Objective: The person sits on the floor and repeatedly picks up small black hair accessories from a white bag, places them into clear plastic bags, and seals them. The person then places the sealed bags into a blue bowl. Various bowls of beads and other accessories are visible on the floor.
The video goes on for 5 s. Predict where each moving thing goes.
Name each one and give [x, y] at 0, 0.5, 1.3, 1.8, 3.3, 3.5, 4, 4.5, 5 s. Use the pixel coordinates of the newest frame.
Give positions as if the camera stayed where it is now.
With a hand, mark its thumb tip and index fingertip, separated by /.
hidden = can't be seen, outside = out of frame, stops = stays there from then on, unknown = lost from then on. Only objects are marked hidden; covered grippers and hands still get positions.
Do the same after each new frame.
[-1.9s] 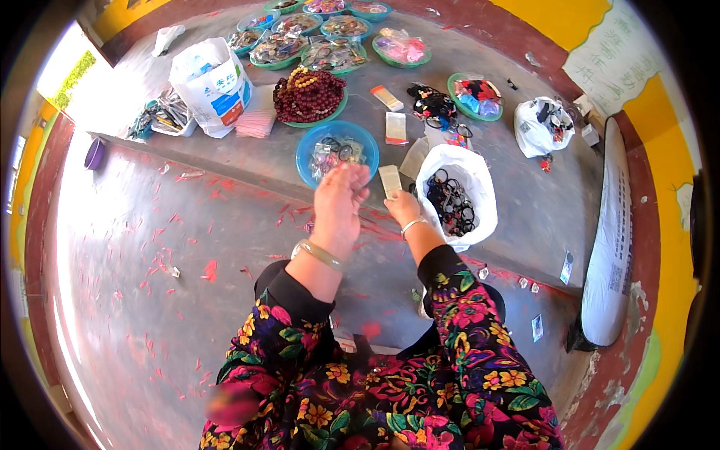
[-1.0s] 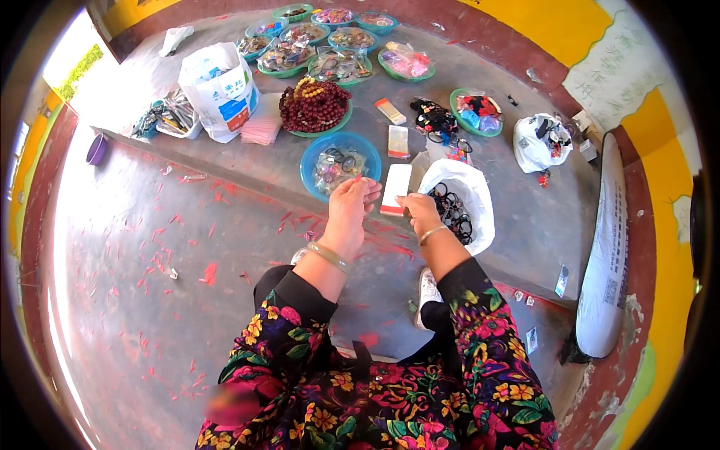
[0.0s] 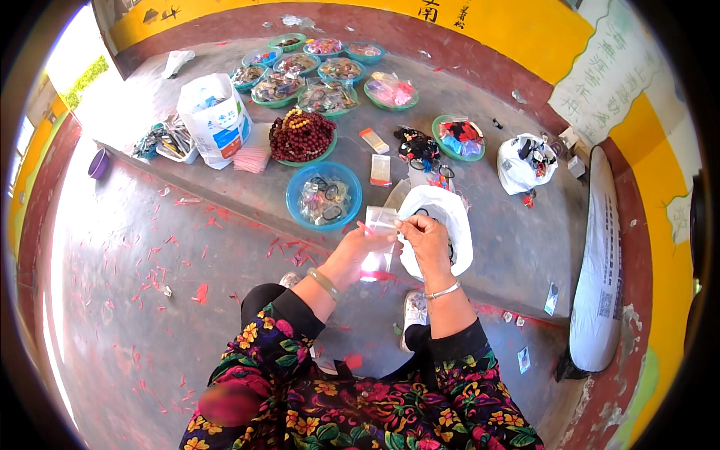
stack of clear plastic bags with red strips: [379, 242] [378, 245] [368, 263] [380, 229] [377, 211] stops
small clear plastic bag with red strip: hidden hidden [429, 214] [446, 222] [416, 228] [415, 229] [406, 232] [378, 219] [378, 229]
left hand: [390, 239]/[394, 228] [389, 253]/[394, 234] [373, 263]/[377, 254] [381, 236]/[380, 229] [351, 219]/[365, 214] [363, 247]/[360, 233] [369, 229]/[372, 210] [358, 222]/[363, 223] [366, 229]/[371, 230]
right hand: [398, 223]/[401, 229] [403, 219]/[403, 221] [463, 198]/[460, 203] [478, 205]/[477, 209] [442, 204]/[441, 208] [442, 205]/[440, 208] [430, 210]/[428, 214] [401, 217]/[397, 216] [387, 238]/[384, 235]

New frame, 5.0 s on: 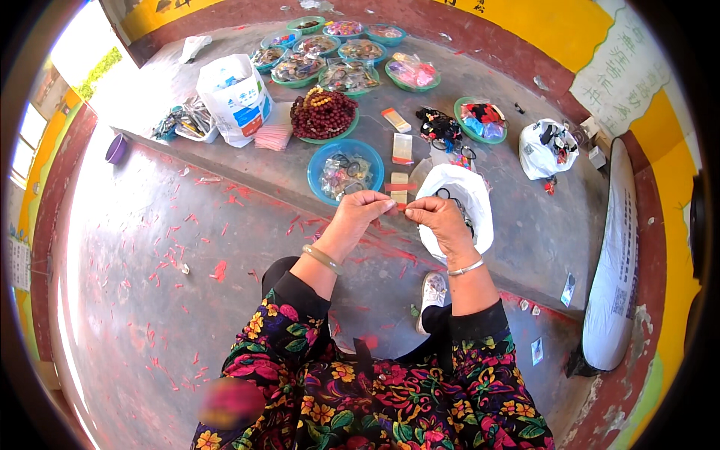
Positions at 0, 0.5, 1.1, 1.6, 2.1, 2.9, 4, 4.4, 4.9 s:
small clear plastic bag with red strip: [401, 202] [402, 205] [405, 205] [399, 210] [385, 217] [396, 219] [394, 218] [382, 228] [384, 237]
left hand: [388, 202]/[393, 204] [391, 205]/[396, 202] [391, 207]/[395, 197] [381, 198]/[392, 193] [379, 202]/[382, 202] [387, 212]/[389, 210] [387, 210]/[388, 217] [381, 230]/[376, 226] [381, 236]/[380, 233]
right hand: [408, 212]/[406, 210] [407, 214]/[408, 212] [409, 207]/[420, 210] [411, 209]/[413, 208] [396, 221]/[398, 206] [411, 211]/[406, 212] [417, 201]/[410, 203] [395, 233]/[390, 227] [395, 245]/[398, 249]

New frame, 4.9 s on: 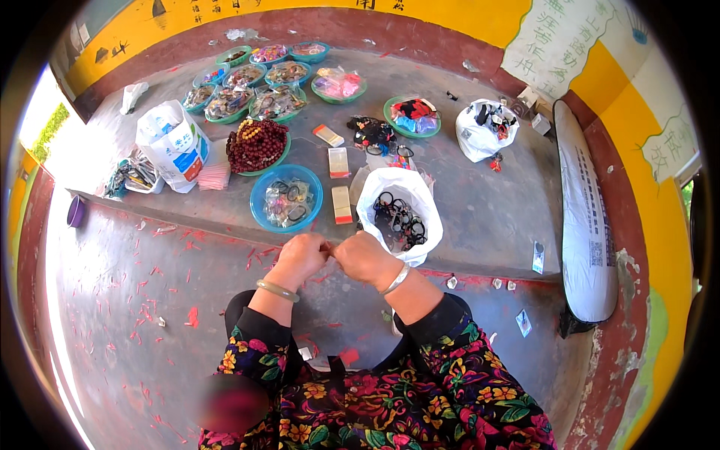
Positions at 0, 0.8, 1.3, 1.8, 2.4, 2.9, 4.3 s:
small clear plastic bag with red strip: [330, 254] [341, 237] [337, 242] [339, 242] [338, 238] [341, 235] [319, 237]
left hand: [326, 254]/[326, 250] [337, 241]/[336, 228] [332, 239]/[335, 237] [338, 245]/[341, 237] [336, 240]/[340, 232] [336, 229]/[340, 221] [316, 230]/[322, 228]
right hand: [341, 260]/[345, 262] [344, 229]/[344, 232] [343, 236]/[342, 232] [344, 241]/[344, 239] [344, 239]/[337, 235] [346, 235]/[345, 235] [390, 182]/[384, 175]

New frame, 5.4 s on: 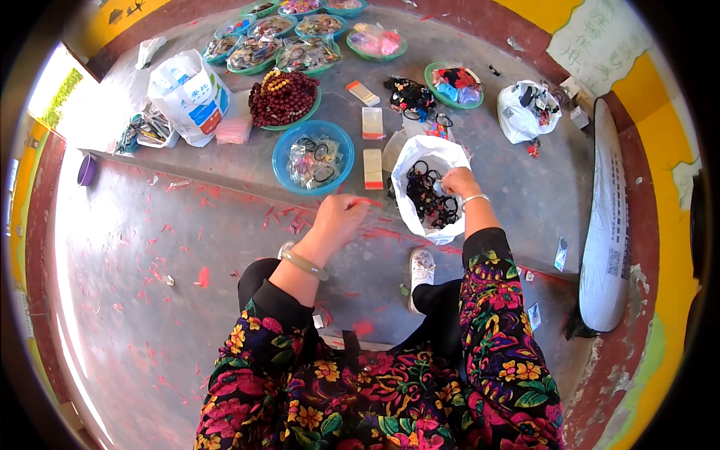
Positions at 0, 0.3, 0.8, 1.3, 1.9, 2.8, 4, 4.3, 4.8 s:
small clear plastic bag with red strip: [369, 214] [371, 211] [372, 211] [375, 215] [376, 213] [373, 215] [381, 212] stops
black hair tie with pale blue bead: hidden [423, 187] [386, 208] [383, 203] [388, 193] [374, 207] [385, 205] stops
left hand: [362, 206]/[368, 206] [364, 205]/[366, 203] [362, 207]/[368, 204] [370, 211]/[373, 216] [365, 201]/[370, 203] [372, 210]/[368, 213] [376, 206]/[384, 207] [376, 204]/[389, 206] [385, 224]/[389, 211]
right hand: [442, 184]/[440, 182] [426, 185]/[422, 179] [392, 203]/[386, 195] [385, 206]/[382, 190] [387, 198]/[380, 182] [382, 205]/[381, 202] [390, 209]/[377, 190] [399, 207]/[378, 181] [395, 208]/[385, 180]

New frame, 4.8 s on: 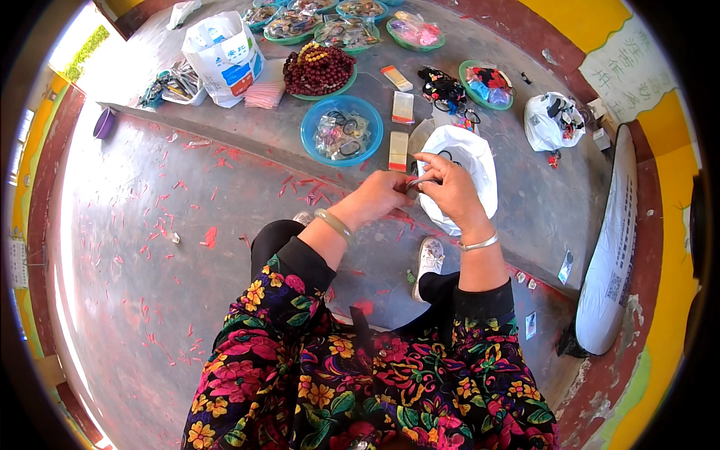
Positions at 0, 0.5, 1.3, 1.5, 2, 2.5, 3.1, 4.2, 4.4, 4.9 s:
small clear plastic bag with red strip: [412, 189] [408, 182] [410, 190] [412, 190] [422, 144] [375, 139] [396, 153] [380, 147] [374, 146] [385, 151]
black hair tie with pale blue bead: [414, 183] [409, 174] [409, 186] [411, 187] [431, 149] [383, 145] [389, 142] [376, 138] [366, 138] [378, 144]
left hand: [410, 201]/[415, 190] [412, 188]/[419, 174] [410, 200]/[415, 189] [412, 199]/[418, 186] [379, 142]/[384, 137] [371, 132]/[386, 126] [396, 147]/[403, 134] [371, 131]/[385, 129] [352, 127]/[364, 123] [365, 129]/[377, 125]
right hand: [423, 187]/[417, 158] [423, 189]/[415, 178] [421, 204]/[408, 199] [416, 210]/[410, 208] [440, 155]/[434, 158] [407, 161]/[393, 150] [399, 170]/[386, 148] [388, 176]/[380, 146] [411, 164]/[406, 149] [411, 159]/[402, 161]

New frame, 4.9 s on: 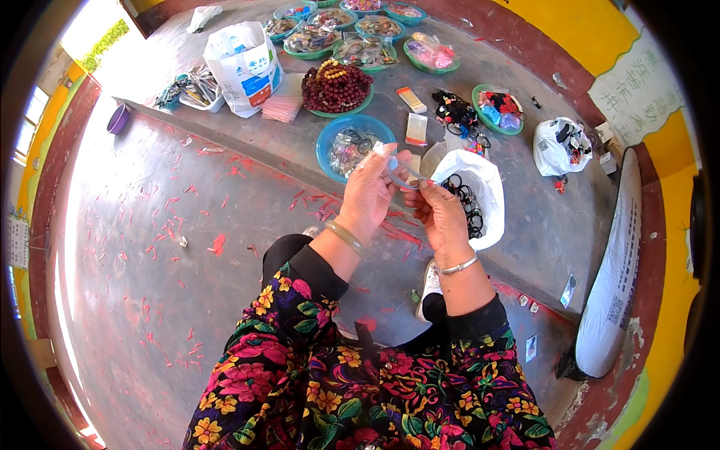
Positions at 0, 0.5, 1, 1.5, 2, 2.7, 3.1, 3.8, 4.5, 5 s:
small clear plastic bag with red strip: [401, 173] [423, 194] [437, 207] [435, 200] [435, 194] [437, 201] [433, 193] [429, 185] stops
black hair tie with pale blue bead: [394, 166] [433, 196] [438, 210] [433, 206] [434, 196] [437, 205] [433, 201] [430, 194] stops
left hand: [382, 151]/[394, 148] [401, 168]/[395, 148] [428, 222]/[434, 210] [425, 215]/[428, 208] [427, 208]/[433, 195] [433, 212]/[441, 197] [428, 197]/[435, 185] [420, 184]/[428, 181] [418, 181]/[423, 179] [413, 176]/[419, 177]
right hand: [425, 182]/[415, 184] [445, 190]/[440, 193] [445, 202]/[445, 203] [448, 192]/[448, 185] [448, 197]/[443, 181] [442, 212]/[438, 202] [437, 200]/[436, 190] [436, 185]/[432, 180] [432, 187]/[429, 182] [436, 184]/[433, 182]

